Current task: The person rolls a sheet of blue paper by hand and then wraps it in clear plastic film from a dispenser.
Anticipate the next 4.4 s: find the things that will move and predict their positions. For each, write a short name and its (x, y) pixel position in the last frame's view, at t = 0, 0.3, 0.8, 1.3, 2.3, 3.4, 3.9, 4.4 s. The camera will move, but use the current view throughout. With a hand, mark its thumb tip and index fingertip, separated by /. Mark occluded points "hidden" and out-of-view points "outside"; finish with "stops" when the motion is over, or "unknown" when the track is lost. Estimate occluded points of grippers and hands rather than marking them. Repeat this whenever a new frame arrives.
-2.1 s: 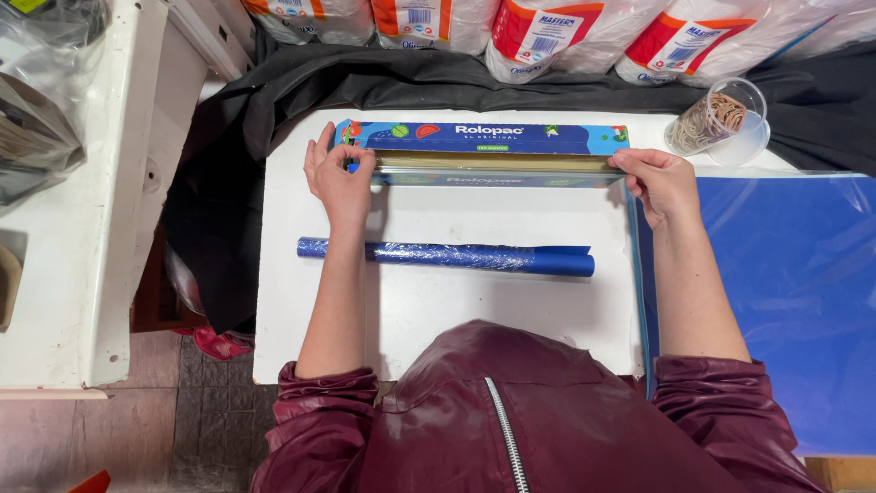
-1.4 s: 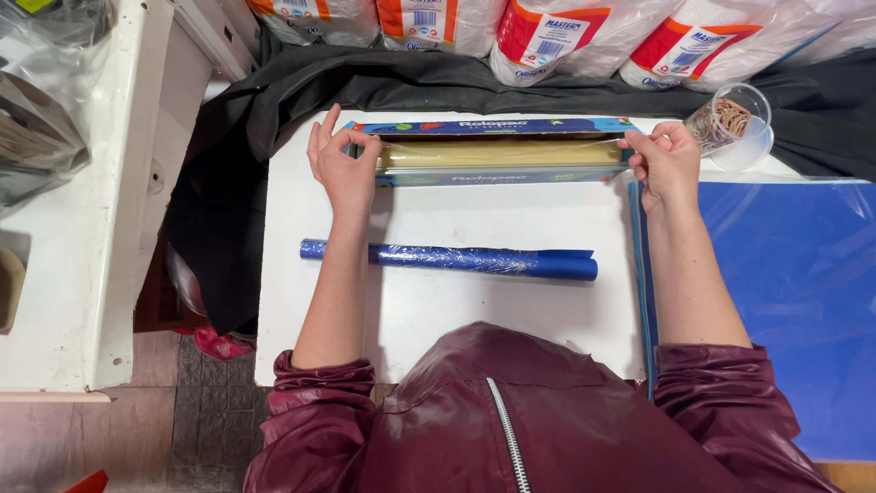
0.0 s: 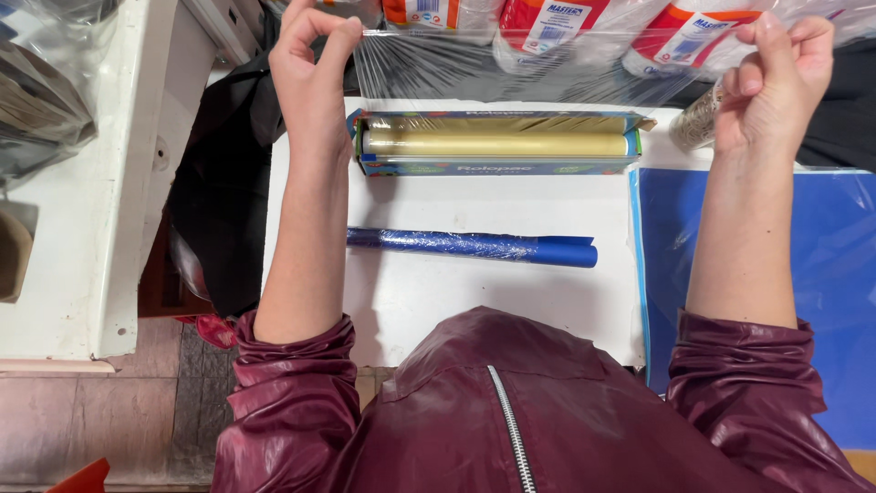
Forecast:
sheet of clear plastic film: (527, 75) (533, 139) (512, 243) (503, 238) (506, 241) (504, 231) stops
left hand: (356, 24)/(357, 48) (356, 121)/(347, 149) (379, 305)/(378, 320) (384, 315)/(386, 317) (378, 247)/(362, 202) (418, 171)/(396, 140) (421, 162)/(398, 128) (386, 228)/(360, 195)
right hand: (766, 15)/(794, 43) (804, 106)/(825, 133) (677, 292)/(701, 305) (630, 298)/(647, 289) (623, 298)/(627, 287) (583, 173)/(593, 146) (571, 158)/(591, 141) (630, 211)/(650, 190)

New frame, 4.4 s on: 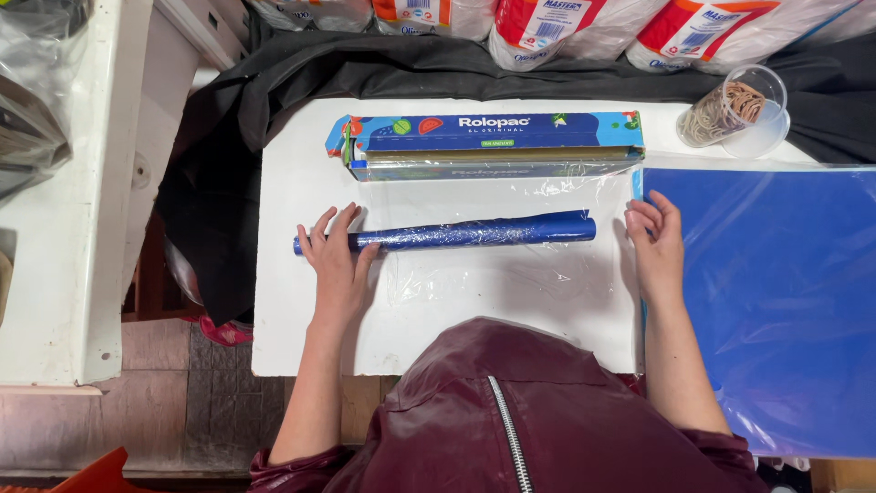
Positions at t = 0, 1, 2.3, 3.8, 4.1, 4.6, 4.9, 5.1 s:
sheet of clear plastic film: (500, 240) (496, 231) (495, 249) (498, 229) (503, 229) (483, 249) stops
left hand: (378, 240)/(352, 205) (362, 261)/(361, 207) (386, 282)/(357, 244) (369, 183)/(367, 187) stops
right hand: (632, 217)/(654, 195) (607, 252)/(605, 248) (605, 283)/(610, 279) (361, 169)/(366, 162) (378, 168)/(384, 164) (453, 164)/(460, 161) (529, 164)/(538, 163) (566, 163)/(576, 161)

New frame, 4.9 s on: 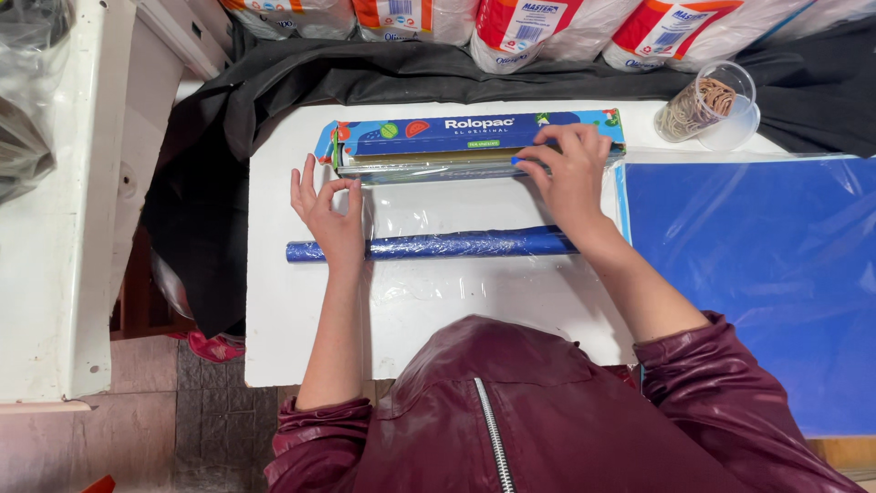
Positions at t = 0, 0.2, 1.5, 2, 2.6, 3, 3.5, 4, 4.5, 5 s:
rolled blue paper tube: (437, 246) (437, 246) (437, 246) (437, 246) (438, 245) (437, 244) (441, 250) (450, 246) (455, 256) (459, 245)
sheet of clear plastic film: (479, 246) (480, 247) (474, 246) (489, 250) (487, 239) (488, 241) (491, 241) (502, 247) (520, 257) (534, 261)
left hand: (359, 183)/(355, 187) (359, 185)/(355, 188) (357, 187)/(355, 191) (356, 190)/(354, 193) (430, 269)/(426, 232) (412, 256)/(426, 236) (415, 262)/(430, 248) (414, 261)/(433, 246) (404, 283)/(424, 248) (383, 260)/(416, 238)
right hand: (515, 161)/(524, 160) (551, 159)/(561, 157) (438, 168)/(443, 163) (341, 178)/(342, 164) (522, 255)/(524, 228) (532, 254)/(531, 232) (549, 250)/(548, 243) (567, 237)/(561, 236) (607, 273)/(602, 206) (601, 287)/(571, 232)

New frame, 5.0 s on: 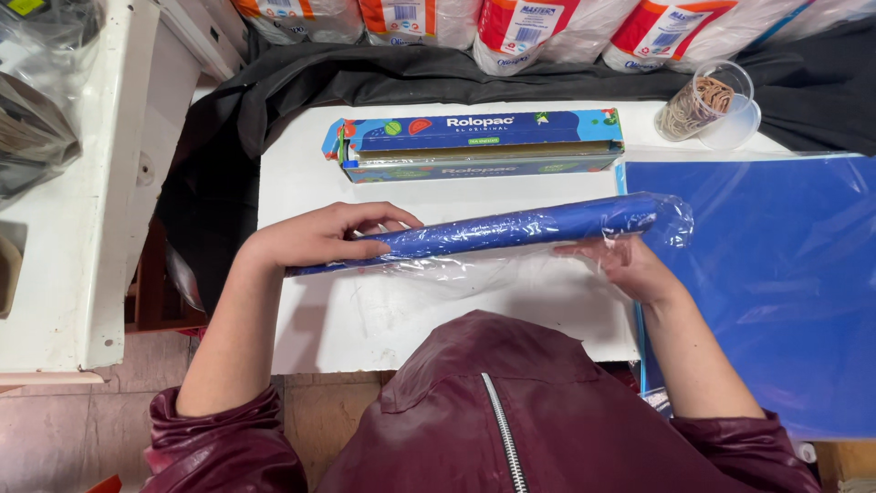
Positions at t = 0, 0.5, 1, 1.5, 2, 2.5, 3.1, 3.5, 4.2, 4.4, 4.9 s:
rolled blue paper tube: (463, 236) (444, 236) (442, 223) (442, 228) (443, 226) (444, 224) (440, 225) (440, 223) (441, 236) stops
sheet of clear plastic film: (534, 246) (496, 261) (494, 255) (484, 255) (480, 251) (485, 238) (490, 228) (492, 217) (489, 220) (489, 219) (494, 214)
left hand: (387, 242)/(419, 222) (411, 239)/(432, 223) (472, 265)/(472, 229) (513, 271)/(515, 265) (509, 258)/(509, 249) (440, 252)/(435, 247) (430, 218)/(413, 218) (437, 241)/(430, 199) (429, 232)/(406, 200) (409, 232)/(394, 217) (404, 199)/(397, 213)
right hand: (602, 276)/(573, 224) (574, 274)/(573, 276) (575, 277)/(568, 281) (597, 271)/(574, 285) (554, 257)/(559, 258) (545, 265)/(558, 258) (562, 225)/(573, 225) (580, 202)/(588, 204) (584, 202)/(590, 209) (583, 198)/(586, 203) (596, 179)/(599, 184)

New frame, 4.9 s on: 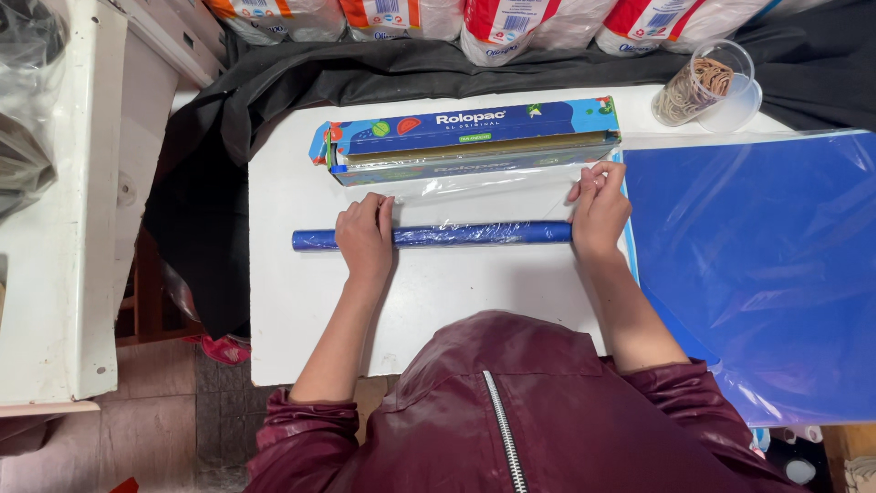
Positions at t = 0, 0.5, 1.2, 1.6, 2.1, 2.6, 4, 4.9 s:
rolled blue paper tube: (438, 236) (439, 239) (441, 256) (440, 262) (441, 266) (445, 256) (446, 260) (428, 255)
sheet of clear plastic film: (486, 208) (489, 214) (491, 238) (490, 239) (489, 246) (497, 244) stops
left hand: (392, 198)/(386, 213) (418, 248)/(403, 204) (415, 256)/(407, 255) (410, 251)/(401, 253) (423, 270)/(411, 244) (427, 277)/(419, 251) (421, 278)/(421, 247) (460, 255)/(484, 226)
right hand: (589, 169)/(592, 173) (580, 175)/(589, 183) (584, 199)/(588, 206) (579, 201)/(585, 208) (565, 205)/(575, 215) (586, 213)/(593, 223) (582, 224)/(590, 232) (568, 220)/(580, 202)

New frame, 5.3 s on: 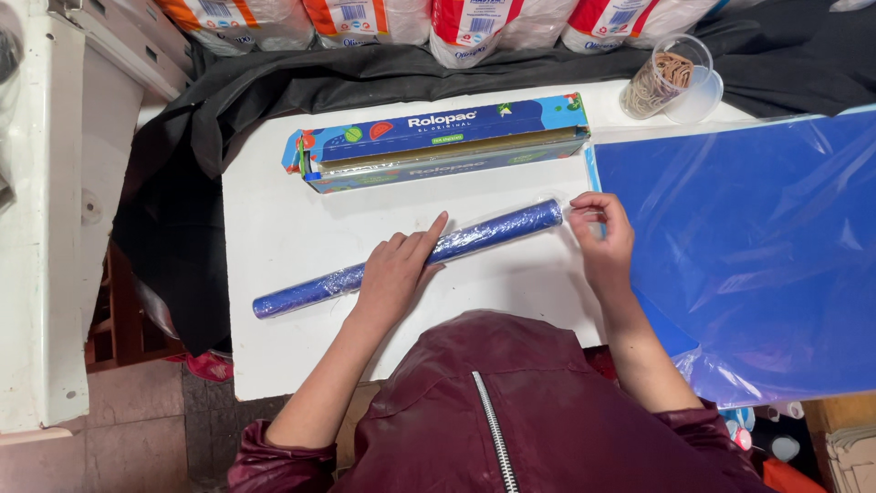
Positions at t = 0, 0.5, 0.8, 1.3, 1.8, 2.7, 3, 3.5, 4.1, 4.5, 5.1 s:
rolled blue paper tube: (411, 257) (406, 256) (400, 258) (396, 258) (391, 259) (397, 259) (394, 256) (404, 255) stops
left hand: (439, 264)/(444, 217) (438, 261)/(442, 214) (431, 260)/(437, 213) (429, 256)/(436, 217) (420, 257)/(427, 216) (425, 259)/(429, 215) (421, 261)/(423, 212) (431, 259)/(430, 209) (432, 268)/(439, 220) stops
right hand: (570, 209)/(577, 206) (554, 198)/(565, 203) (566, 200)/(573, 207) (545, 215)/(557, 217) (567, 208)/(567, 210) (552, 219)/(560, 213) (547, 235)/(556, 229) (543, 236)/(559, 213) (560, 220)/(572, 214) (562, 234)/(572, 211) (566, 226)/(573, 225)

